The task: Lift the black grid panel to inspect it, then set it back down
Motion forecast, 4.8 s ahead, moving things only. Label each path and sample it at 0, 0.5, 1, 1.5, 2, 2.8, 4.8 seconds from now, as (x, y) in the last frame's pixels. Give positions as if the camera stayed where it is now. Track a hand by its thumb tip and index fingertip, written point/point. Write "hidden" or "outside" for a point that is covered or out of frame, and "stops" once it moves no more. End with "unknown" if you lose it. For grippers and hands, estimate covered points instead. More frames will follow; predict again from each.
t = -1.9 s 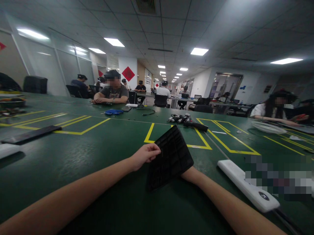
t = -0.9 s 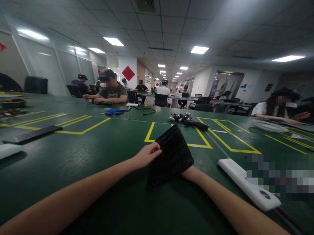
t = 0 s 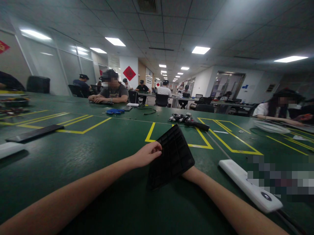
black grid panel: (171, 157) (171, 157) (169, 146) (103, 134) (103, 133) (103, 133) (111, 132)
left hand: (162, 153)/(161, 153) (159, 146)/(158, 146) (159, 147)/(156, 143) (109, 134)/(98, 138) (146, 141)/(150, 142) (175, 181)/(180, 170) (117, 133)/(105, 136)
right hand: (170, 160)/(169, 147) (170, 159)/(169, 147) (173, 155)/(170, 147) (199, 148)/(201, 144) (175, 154)/(176, 144) (197, 146)/(200, 140) (197, 147)/(198, 142)

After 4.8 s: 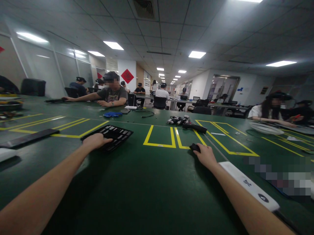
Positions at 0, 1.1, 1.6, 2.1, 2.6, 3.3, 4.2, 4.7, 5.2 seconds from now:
black grid panel: (109, 137) (170, 161) (170, 163) (170, 162) (170, 162) (170, 162) (170, 162) (167, 149) (113, 138)
left hand: (115, 138)/(103, 140) (163, 160)/(161, 153) (156, 148)/(151, 154) (155, 158)/(156, 158) (157, 158)/(158, 158) (161, 155)/(159, 158) (161, 155)/(159, 152) (156, 150)/(153, 146) (119, 138)/(110, 142)
right hand: (194, 150)/(195, 145) (167, 163)/(163, 153) (169, 164)/(167, 149) (168, 165)/(166, 152) (169, 163)/(167, 150) (168, 165)/(166, 151) (168, 164)/(165, 155) (173, 159)/(169, 150) (196, 152)/(198, 147)

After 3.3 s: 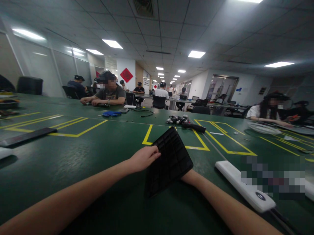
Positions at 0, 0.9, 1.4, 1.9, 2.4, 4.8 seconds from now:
black grid panel: (169, 161) (169, 161) (166, 147) (111, 137) (111, 136) hidden
small black plastic part: hidden hidden hidden (195, 148) (201, 152) (195, 149)
left hand: (160, 154)/(158, 157) (159, 154)/(157, 151) (155, 149)/(151, 145) (118, 137)/(108, 141) (143, 147)/(152, 143) unknown
right hand: (167, 164)/(165, 150) (167, 163)/(164, 154) (171, 158)/(168, 149) (195, 151)/(197, 146) (173, 155)/(175, 145) (195, 151)/(197, 148)

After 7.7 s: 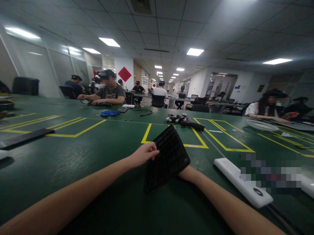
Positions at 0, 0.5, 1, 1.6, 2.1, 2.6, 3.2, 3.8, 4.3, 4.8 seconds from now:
black grid panel: (167, 159) (167, 158) (166, 159) (139, 131) (113, 136) (115, 137) (115, 137) (115, 137) (117, 137) (127, 135)
small black plastic part: hidden hidden hidden (187, 142) (192, 147) (193, 148) (193, 148) (192, 146) stops
left hand: (160, 152)/(156, 154) (159, 154)/(159, 153) (155, 148)/(153, 147) (135, 134)/(129, 136) (120, 131)/(116, 132) (148, 149)/(154, 147) (163, 164)/(163, 164) (143, 138)/(142, 142) (118, 136)/(111, 137) (126, 134)/(121, 134)
right hand: (165, 161)/(162, 151) (166, 162)/(162, 152) (165, 162)/(161, 153) (187, 146)/(187, 138) (190, 145)/(194, 140) (161, 165)/(164, 153) (192, 147)/(194, 141) (192, 147)/(194, 145) (191, 147)/(194, 145) (190, 147)/(191, 141)

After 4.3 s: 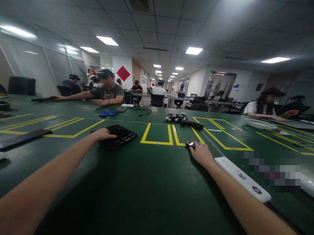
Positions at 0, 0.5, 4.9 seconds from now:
black grid panel: (115, 137) (125, 135) hidden
left hand: (116, 136)/(109, 138) (124, 134)/(119, 134) unknown

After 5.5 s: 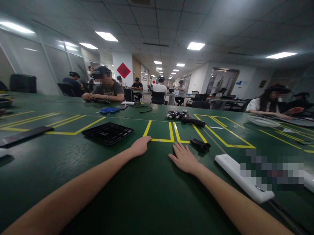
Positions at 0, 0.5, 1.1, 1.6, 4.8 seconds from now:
left hand: (147, 143)/(153, 140) (173, 184)/(177, 174) (144, 143)/(140, 143) (115, 126)/(112, 126) (164, 147)/(161, 149)
right hand: (169, 155)/(172, 145) (192, 143)/(193, 136) (195, 145)/(198, 142) (195, 145)/(198, 142) unknown

